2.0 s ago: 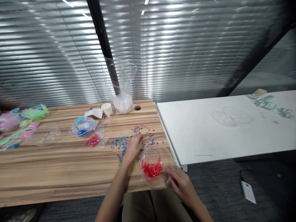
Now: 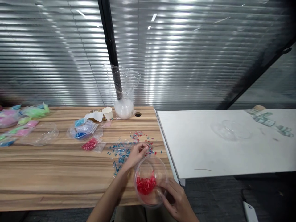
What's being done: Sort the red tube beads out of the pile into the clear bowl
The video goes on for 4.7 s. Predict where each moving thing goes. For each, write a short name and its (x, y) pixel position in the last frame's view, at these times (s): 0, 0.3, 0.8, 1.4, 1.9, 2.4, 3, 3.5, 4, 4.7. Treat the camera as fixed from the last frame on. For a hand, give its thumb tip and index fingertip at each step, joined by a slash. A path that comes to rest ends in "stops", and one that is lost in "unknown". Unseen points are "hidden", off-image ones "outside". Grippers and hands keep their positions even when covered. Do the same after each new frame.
clear plastic bowl with red beads: (151, 181) (150, 178) (151, 173) (151, 174) (152, 172) (154, 164) (159, 162) (160, 163) (160, 163) (167, 165)
left hand: (149, 148)/(148, 151) (148, 147)/(148, 149) (148, 147)/(149, 150) (147, 146)/(148, 149) (142, 143)/(140, 143) (148, 151)/(148, 153) (153, 156)/(152, 155) (136, 142)/(138, 138) (141, 148)/(141, 140) (149, 156)/(149, 145)
right hand: (163, 194)/(158, 187) (160, 197)/(157, 185) (159, 194)/(158, 183) (159, 193)/(157, 182) (162, 191)/(158, 181) (162, 183)/(158, 175) (163, 182)/(159, 175) (166, 184)/(162, 177) (165, 184)/(162, 177) (170, 188)/(167, 181)

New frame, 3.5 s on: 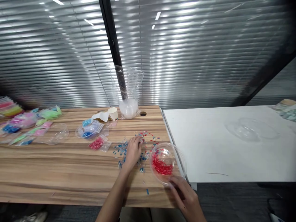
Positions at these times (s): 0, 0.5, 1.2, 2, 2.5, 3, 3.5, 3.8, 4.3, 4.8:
clear plastic bowl with red beads: (167, 164) (166, 164) (174, 166) (180, 149) (160, 118) (158, 121) (157, 126) stops
left hand: (141, 142)/(143, 138) (147, 148)/(147, 140) (155, 156)/(154, 144) (153, 166)/(155, 150) (147, 148)/(149, 150) (147, 149)/(148, 151) (143, 147)/(147, 148) (140, 150)/(144, 152) (136, 150)/(142, 152) (140, 149)/(144, 152)
right hand: (173, 187)/(169, 179) (172, 187)/(169, 179) (178, 191)/(175, 184) (185, 170)/(181, 164) (168, 130)/(167, 130) (165, 133)/(162, 133) (164, 135)/(162, 136) stops

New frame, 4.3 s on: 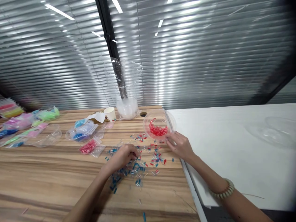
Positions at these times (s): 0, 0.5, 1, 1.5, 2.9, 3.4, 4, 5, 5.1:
clear plastic bowl with red beads: (160, 126) (158, 126) (156, 127) (149, 136) (156, 130) (150, 135) (150, 136) (153, 135) (153, 135)
left hand: (133, 156)/(139, 160) (138, 154)/(142, 160) (138, 153)/(142, 159) (141, 147)/(144, 148) (141, 152)/(141, 155) (141, 146)/(142, 147) (145, 157)/(148, 160) (146, 162)/(148, 169) (146, 162)/(148, 170)
right hand: (168, 138)/(165, 139) (167, 138)/(165, 139) (165, 140)/(163, 141) (160, 147)/(157, 146) (166, 142)/(162, 141) (163, 147)/(158, 146) (164, 146)/(159, 147) (167, 143)/(161, 143) (167, 143)/(161, 143)

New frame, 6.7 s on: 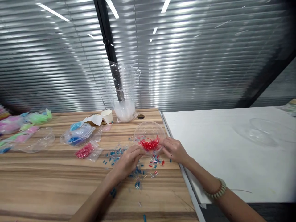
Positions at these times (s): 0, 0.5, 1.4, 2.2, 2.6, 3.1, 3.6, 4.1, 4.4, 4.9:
left hand: (142, 154)/(146, 156) (138, 148)/(142, 150) (139, 149)/(142, 149) (141, 151)/(144, 151) (142, 151)/(144, 152) (142, 153)/(144, 153) (143, 154)/(146, 154) stops

